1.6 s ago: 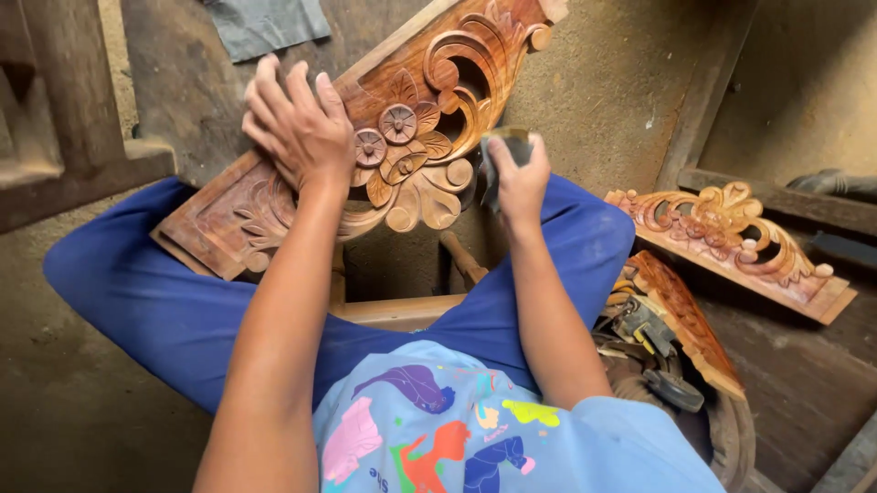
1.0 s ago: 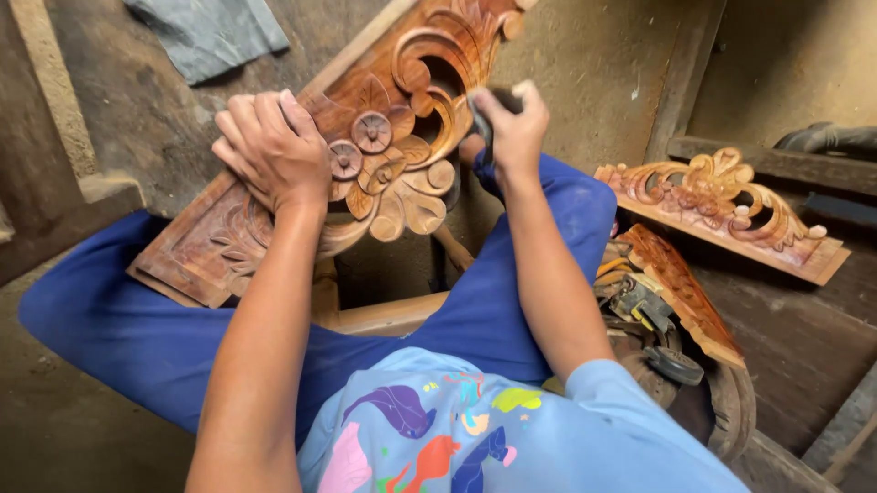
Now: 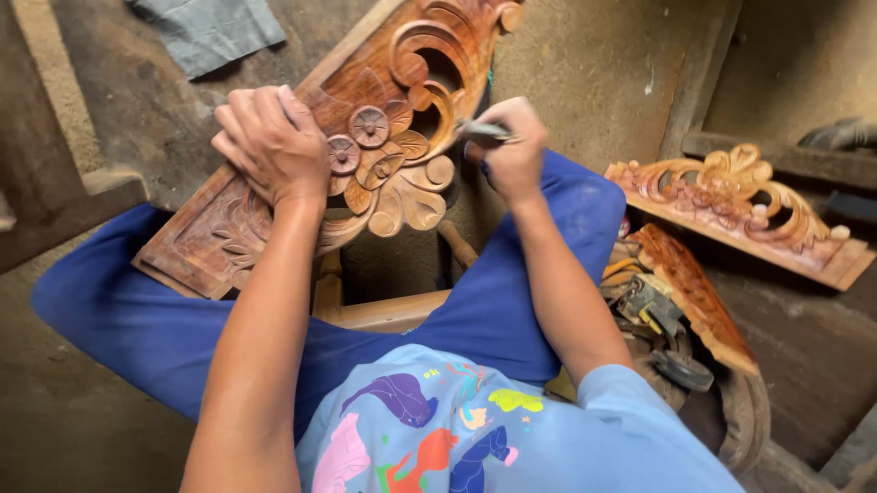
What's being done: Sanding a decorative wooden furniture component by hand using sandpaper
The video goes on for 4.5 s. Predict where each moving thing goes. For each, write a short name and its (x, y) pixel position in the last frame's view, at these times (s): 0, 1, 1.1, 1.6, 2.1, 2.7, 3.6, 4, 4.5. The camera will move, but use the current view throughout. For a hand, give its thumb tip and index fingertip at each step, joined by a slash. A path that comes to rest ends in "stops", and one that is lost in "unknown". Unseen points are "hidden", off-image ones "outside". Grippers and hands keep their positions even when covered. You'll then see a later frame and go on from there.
folded sandpaper with yellow backing: (485, 131) (489, 184) (456, 188) (423, 204) (414, 185) (446, 172) (374, 202) (371, 206) (435, 220)
left hand: (281, 91)/(284, 105) (290, 99)/(289, 107) (296, 106)/(291, 105) (300, 112)/(290, 109) (303, 113)/(292, 112) (299, 117)/(292, 119) (295, 119)/(296, 112) (302, 147)/(277, 113) (246, 181)/(205, 174)
right hand: (457, 135)/(469, 133) (482, 178)/(492, 172) (440, 187)/(449, 177) (432, 205)/(424, 180) (414, 181)/(429, 183) (445, 178)/(441, 167) (386, 220)/(365, 194) (385, 222)/(369, 188) (431, 226)/(429, 213)

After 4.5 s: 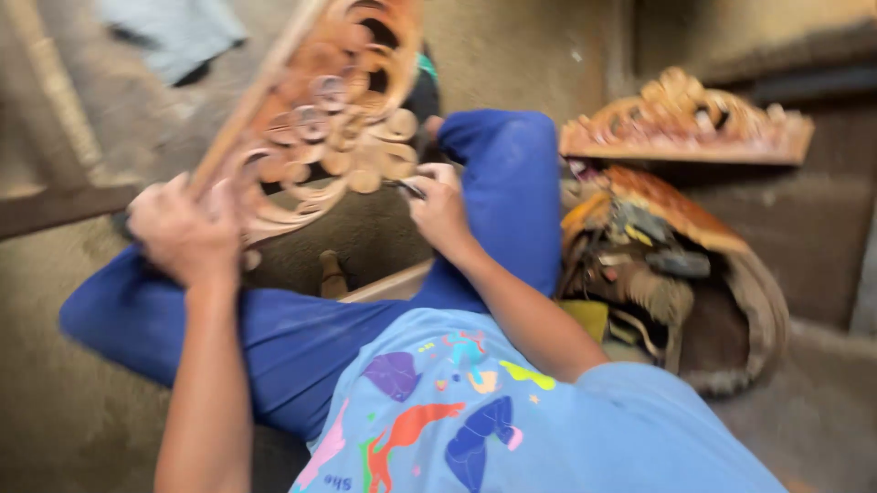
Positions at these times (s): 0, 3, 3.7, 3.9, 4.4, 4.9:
carved wooden panel with flowers: (326, 115) (210, 32) (352, 67) (331, 77) (272, 81) (236, 29)
folded sandpaper with yellow backing: (407, 189) (431, 161) (464, 172) (430, 197) (381, 205) (369, 187)
left hand: (228, 176)/(191, 174) (230, 191)/(217, 213) (314, 182)/(315, 198) (289, 198)/(292, 213) (260, 219)/(273, 225) (251, 172)/(263, 183)
right hand: (404, 194)/(400, 184) (431, 172)/(432, 163) (462, 172)/(460, 166) (425, 191)/(421, 194) (374, 194)/(371, 196) (354, 194)/(358, 164)

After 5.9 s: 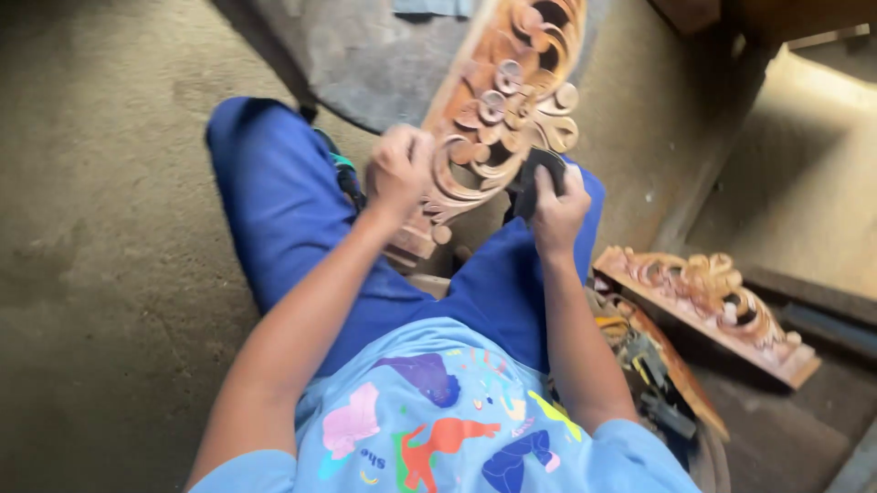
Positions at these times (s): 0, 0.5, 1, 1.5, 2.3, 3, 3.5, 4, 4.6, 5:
carved wooden panel with flowers: (504, 96) (506, 135) (502, 138) (498, 140) (498, 139) (498, 138) (498, 139) (499, 139) (504, 140) (507, 131)
folded sandpaper with yellow backing: (539, 178) (515, 184) (501, 189) (496, 182) (501, 184) (543, 170) (536, 156) (490, 182) (506, 203) (507, 178)
left hand: (428, 137)/(424, 155) (461, 111)/(449, 116) (459, 111)/(446, 117) (453, 115)/(440, 121) (453, 113)/(442, 121) (453, 112)/(441, 120) (452, 110)/(441, 119) (455, 113)/(442, 121) (467, 104)/(457, 94) (479, 84)/(464, 77)
right hand: (539, 170)/(540, 164) (526, 191)/(517, 169) (507, 196)/(504, 169) (505, 196)/(499, 164) (510, 194)/(503, 171) (540, 177)/(536, 160) (527, 149)/(537, 149) (500, 191)/(493, 167) (509, 187)/(508, 188) (500, 169)/(504, 170)

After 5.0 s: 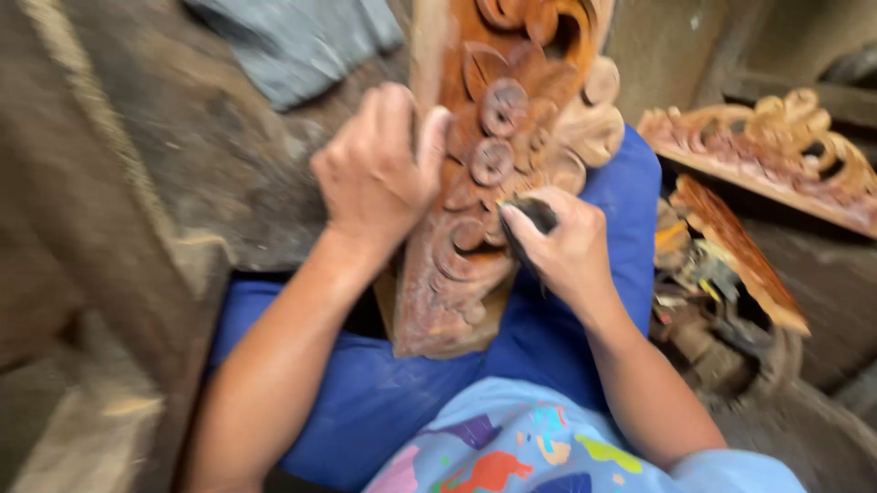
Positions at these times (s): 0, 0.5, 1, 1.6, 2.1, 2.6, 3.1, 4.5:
carved wooden panel with flowers: (502, 136) (492, 152) (492, 152) (492, 152) (492, 152) (492, 152) (492, 152) (471, 145)
folded sandpaper with yellow backing: (526, 226) (536, 238) (475, 281) (553, 385) (527, 365) (540, 334) (539, 251) (489, 240)
creased grey sandpaper sheet: (308, 38) (305, 2) (342, 76) stops
left hand: (435, 107)/(403, 109) (291, 27)/outside (365, 310)/(388, 273) (550, 471)/(556, 387) (507, 350)/(503, 340) (507, 304)/(510, 300) (524, 259)/(527, 243) (441, 143)/(437, 124)
right hand: (511, 214)/(516, 209) (521, 205)/(524, 192) (499, 325)/(502, 296) (524, 384)/(538, 356) (519, 363)/(527, 332) (534, 318)/(536, 309) (512, 263)/(516, 273) (477, 204)/(489, 214)

